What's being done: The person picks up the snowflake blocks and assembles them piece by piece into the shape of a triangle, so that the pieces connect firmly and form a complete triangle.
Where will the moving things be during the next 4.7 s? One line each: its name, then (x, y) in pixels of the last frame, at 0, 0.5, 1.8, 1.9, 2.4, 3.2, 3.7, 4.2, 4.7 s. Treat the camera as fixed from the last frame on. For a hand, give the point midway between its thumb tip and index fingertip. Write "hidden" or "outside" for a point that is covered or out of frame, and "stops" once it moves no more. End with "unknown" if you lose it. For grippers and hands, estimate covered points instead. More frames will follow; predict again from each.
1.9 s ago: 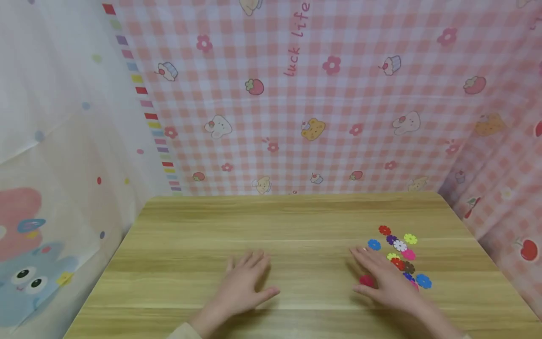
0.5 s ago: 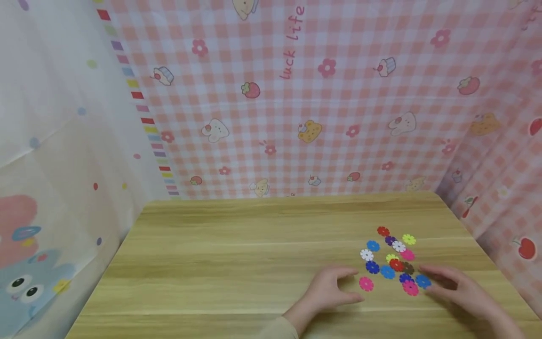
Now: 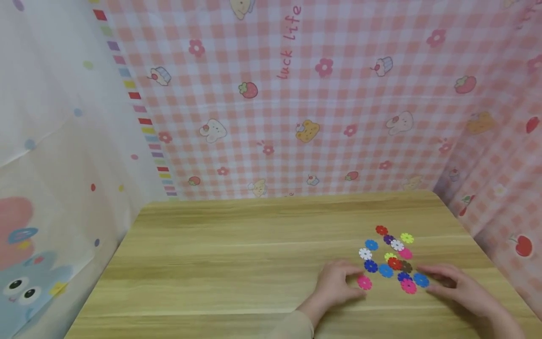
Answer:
pink snowflake block: (364, 282) (365, 287) (351, 295) (346, 295) (318, 278) (302, 270) (299, 269) (296, 270) (293, 262)
light blue snowflake block: (421, 280) (421, 280) (421, 280) (419, 280) (386, 272) (317, 266) (310, 264) (305, 265) (304, 261)
left hand: (360, 277) (361, 280) (346, 285) (342, 283) (315, 269) (298, 262) (295, 261) (294, 261) (297, 256)
right hand: (414, 271) (413, 274) (414, 271) (412, 270) (379, 263) (315, 259) (310, 258) (307, 260) (305, 256)

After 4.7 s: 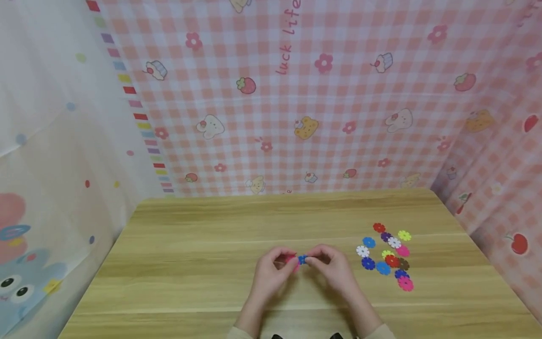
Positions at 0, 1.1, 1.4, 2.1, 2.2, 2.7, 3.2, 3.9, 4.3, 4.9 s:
pink snowflake block: (291, 260) (281, 260) stops
pink snowflake block: (406, 283) (406, 283) (406, 283) (406, 283) (405, 283) (406, 282) (409, 275) (348, 262) (317, 259) (308, 257)
right hand: (303, 254) (354, 250) (383, 256) (399, 274) (399, 274) (399, 276) (400, 266) (343, 253) (313, 252) (305, 249)

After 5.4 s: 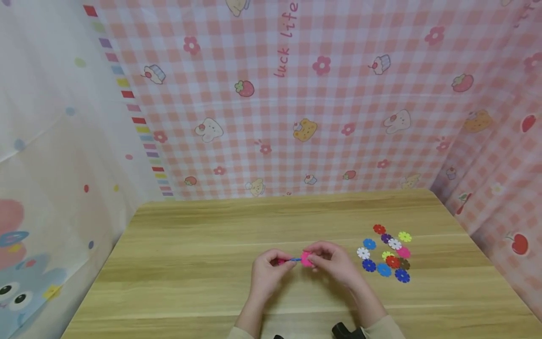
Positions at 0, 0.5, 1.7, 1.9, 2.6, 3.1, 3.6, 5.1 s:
light blue snowflake block: (295, 260) (295, 257) (284, 256) (283, 257) (280, 260) stops
pink snowflake block: (307, 259) (306, 258) (294, 256) (292, 257) (291, 262) stops
white snowflake block: (395, 244) (395, 244) (395, 244) (395, 244) (395, 244) (395, 243) (395, 244) (336, 254)
right hand: (304, 251) (303, 249) (333, 242) (360, 238) (390, 238) (387, 241) (387, 242) (332, 246)

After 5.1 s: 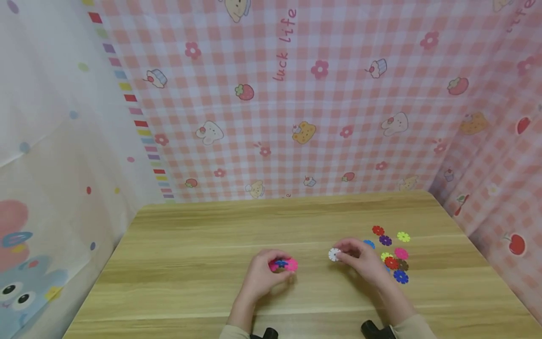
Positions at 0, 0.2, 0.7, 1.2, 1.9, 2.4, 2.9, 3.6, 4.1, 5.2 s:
pink snowflake block: (274, 266) (275, 267) (275, 266) (277, 265) (276, 263) (273, 272) (269, 280) stops
light blue snowflake block: (282, 264) (283, 264) (282, 263) (284, 263) (281, 262) (277, 266) (275, 274) (274, 276) hidden (277, 276)
white snowflake block: (335, 254) (319, 257) (304, 262) (304, 262) (299, 258) (294, 262) (287, 255) stops
right hand: (331, 247) (317, 251) (305, 257) (306, 259) (301, 253) (298, 257) (328, 247) (392, 242) (401, 243) (399, 234)

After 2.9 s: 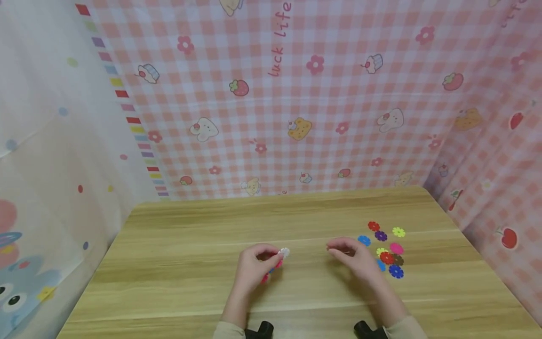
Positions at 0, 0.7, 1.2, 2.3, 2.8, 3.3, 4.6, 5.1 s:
pink snowflake block: (265, 278) (265, 281) (266, 280) (267, 282) (265, 280) (267, 281) (270, 281) (276, 252)
yellow snowflake block: (399, 232) (399, 232) (399, 232) (402, 233) (399, 231) (352, 234) (295, 251) (296, 259)
right hand: (324, 244) (388, 238) (396, 239) (394, 230) (391, 226) (348, 228) (294, 245) (296, 251)

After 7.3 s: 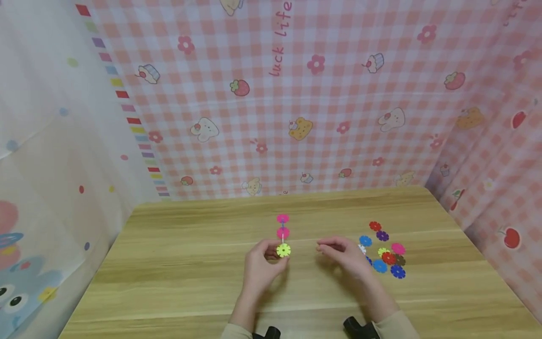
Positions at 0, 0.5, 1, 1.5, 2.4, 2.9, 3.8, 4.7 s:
pink snowflake block: (283, 218) (281, 218) (283, 219) (287, 224) (295, 228) (294, 227) stops
light blue snowflake block: (283, 225) (281, 225) (283, 226) (286, 231) stops
pink snowflake block: (283, 233) (282, 232) (284, 234) (286, 238) (291, 243) stops
white snowflake block: (283, 240) (282, 240) (284, 241) (285, 245) (290, 249) stops
yellow snowflake block: (284, 250) (283, 249) (284, 251) (284, 255) (287, 260) stops
pink snowflake block: (398, 249) (398, 249) (398, 249) (397, 247) (403, 246) (386, 246) (302, 258) (300, 258)
right hand: (316, 241) (376, 237) (390, 241) (389, 242) (398, 241) (380, 241) (303, 254) (300, 256)

